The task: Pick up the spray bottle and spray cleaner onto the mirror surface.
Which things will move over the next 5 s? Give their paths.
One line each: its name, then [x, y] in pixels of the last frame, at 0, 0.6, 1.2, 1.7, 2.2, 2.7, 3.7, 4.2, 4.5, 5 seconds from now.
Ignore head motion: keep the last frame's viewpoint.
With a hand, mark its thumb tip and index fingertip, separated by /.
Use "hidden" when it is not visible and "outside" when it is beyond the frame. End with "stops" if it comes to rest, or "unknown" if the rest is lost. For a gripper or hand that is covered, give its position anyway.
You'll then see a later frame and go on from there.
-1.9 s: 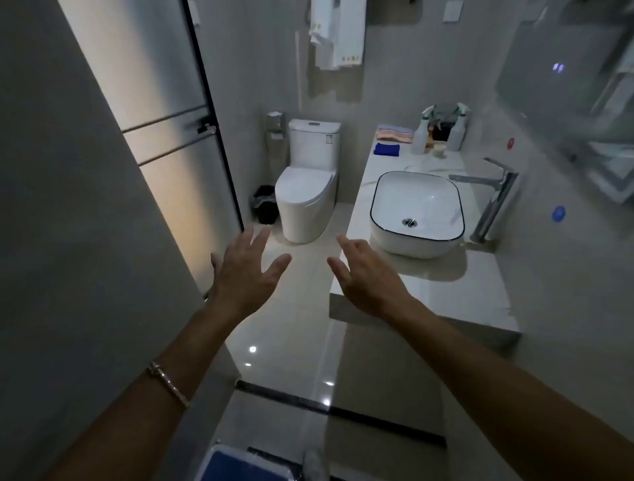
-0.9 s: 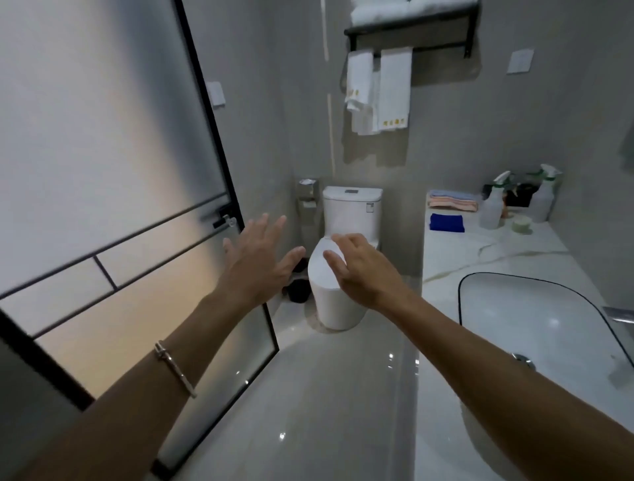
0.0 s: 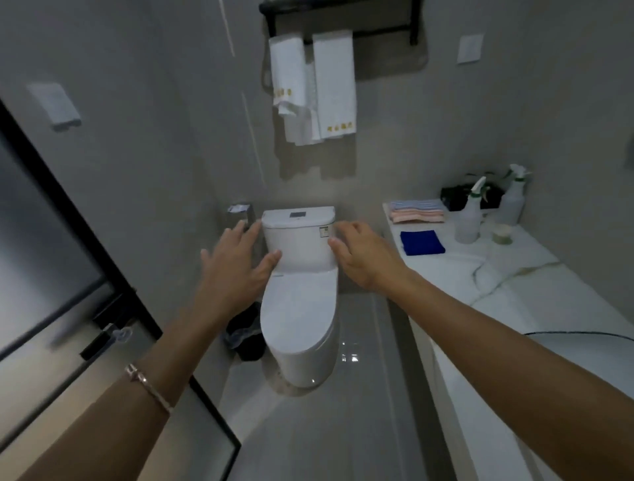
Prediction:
translucent white spray bottle with green trigger: [470, 217] [470, 217] [470, 217] [470, 217] [470, 217] [475, 207] outside outside outside outside
left hand: [276, 247]/[257, 215] [396, 183]/[389, 155] [491, 195]/[493, 177] [478, 186]/[482, 176] [450, 192]/[451, 183] [463, 195]/[464, 181] outside outside outside outside
right hand: [329, 234]/[334, 222] [416, 189]/[424, 179] [513, 208]/[525, 204] [493, 190]/[510, 187] [462, 187]/[473, 189] [485, 174]/[489, 178] outside outside outside outside

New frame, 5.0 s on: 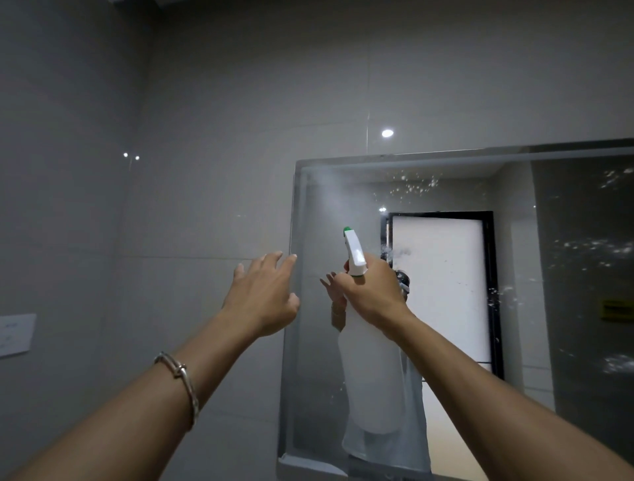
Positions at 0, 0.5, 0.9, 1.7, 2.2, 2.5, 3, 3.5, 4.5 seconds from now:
translucent white spray bottle with green trigger: [369, 349] [393, 359] [412, 361] [459, 354] outside outside outside outside outside
left hand: [295, 289]/[293, 245] [324, 300]/[322, 256] [339, 302]/[334, 260] [378, 303]/[376, 268] [525, 306]/[504, 262] [551, 306]/[526, 260] [580, 304]/[554, 263] outside/[628, 269] outside
right hand: [337, 276]/[345, 279] [359, 281]/[370, 284] [385, 280]/[392, 287] [437, 272]/[449, 280] [599, 293]/[593, 295] outside outside outside outside

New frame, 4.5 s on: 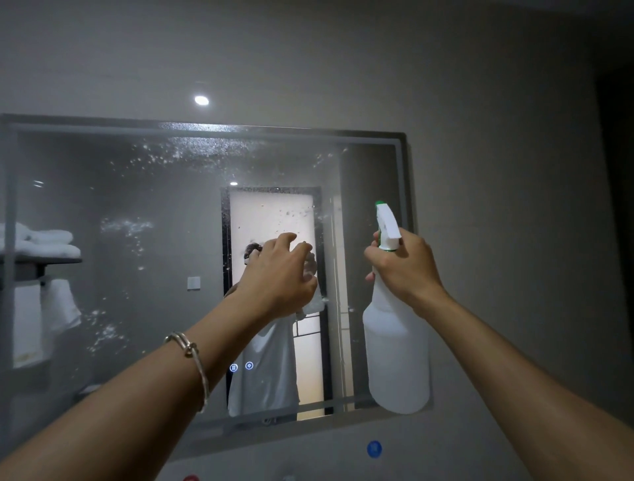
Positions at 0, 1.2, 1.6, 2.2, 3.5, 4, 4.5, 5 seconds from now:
translucent white spray bottle with green trigger: [394, 323] [468, 336] [477, 361] [470, 388] [190, 408] [62, 426] outside outside
left hand: [312, 272]/[310, 242] [384, 284]/[382, 251] [392, 296]/[389, 260] [388, 323]/[384, 284] [121, 339]/[128, 303] outside outside outside
right hand: [370, 251]/[371, 249] [441, 259]/[442, 259] [446, 280]/[447, 281] [433, 306]/[431, 304] [167, 328]/[164, 334] [37, 340]/[48, 346] outside outside

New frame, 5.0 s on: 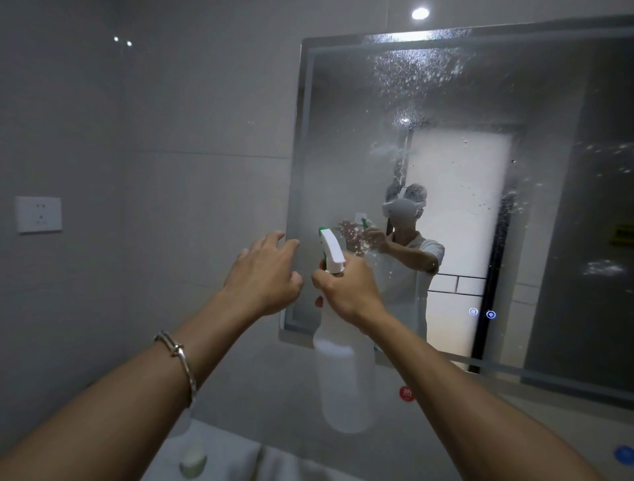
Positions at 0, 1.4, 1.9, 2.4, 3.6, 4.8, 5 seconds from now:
translucent white spray bottle with green trigger: [344, 346] [456, 413] [549, 440] outside outside outside outside
left hand: [298, 268]/[296, 231] [384, 308]/[381, 269] [458, 321]/[455, 283] [593, 350]/[589, 309] outside [593, 366]/[575, 324] [546, 375]/[527, 333]
right hand: [317, 275]/[322, 276] [420, 327]/[429, 332] [506, 344]/[511, 348] outside outside outside [618, 397]/[626, 402]

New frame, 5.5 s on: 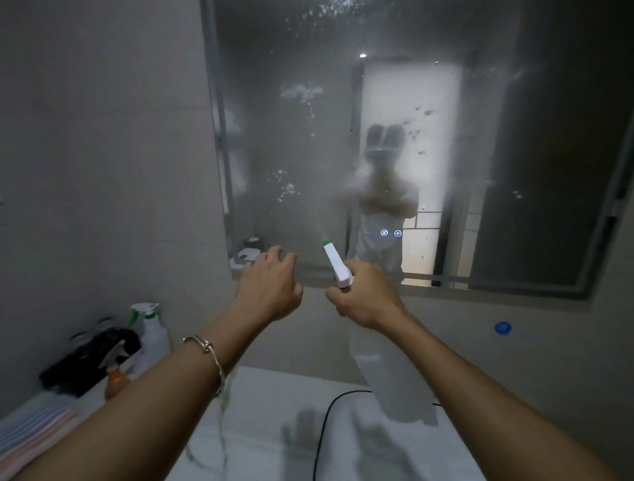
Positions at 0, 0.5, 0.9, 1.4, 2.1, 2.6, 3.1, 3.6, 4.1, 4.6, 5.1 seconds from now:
translucent white spray bottle with green trigger: [380, 347] [294, 411] [263, 423] [277, 418] [336, 414] [421, 436] [512, 440] [595, 460] outside outside outside
left hand: [296, 280]/[291, 252] [211, 321]/[211, 288] [186, 333]/[188, 298] [199, 337]/[201, 302] [271, 324]/[270, 288] [327, 329]/[323, 292] [415, 342]/[407, 306] [490, 352]/[479, 310] [548, 356]/[537, 304] [590, 374]/[577, 322] [610, 310]/[598, 261]
right hand: [330, 288]/[342, 287] [256, 336]/[261, 338] [228, 346]/[233, 348] [250, 343]/[258, 341] [310, 335]/[317, 332] [388, 348]/[394, 345] [474, 348]/[482, 350] [550, 357]/[553, 355] [631, 369]/outside outside outside

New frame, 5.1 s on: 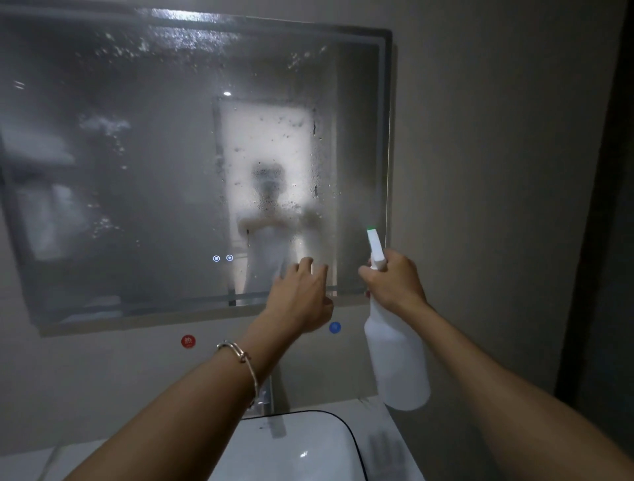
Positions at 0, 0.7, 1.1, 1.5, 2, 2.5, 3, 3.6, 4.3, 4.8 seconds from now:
translucent white spray bottle with green trigger: [392, 334] [301, 271] [205, 288] [55, 327] outside [54, 221] [245, 223] [278, 263] [58, 359] outside
left hand: [328, 295]/[324, 260] [226, 221]/[224, 187] [106, 236]/[98, 205] outside outside outside [173, 184]/[178, 157] [216, 218]/[222, 198] outside outside
right hand: [362, 268]/[367, 270] [269, 209]/[271, 207] [161, 225]/[171, 225] outside/[9, 250] outside [13, 142]/[31, 148] [223, 164]/[230, 166] [257, 213]/[263, 214] [32, 316]/[38, 312] outside

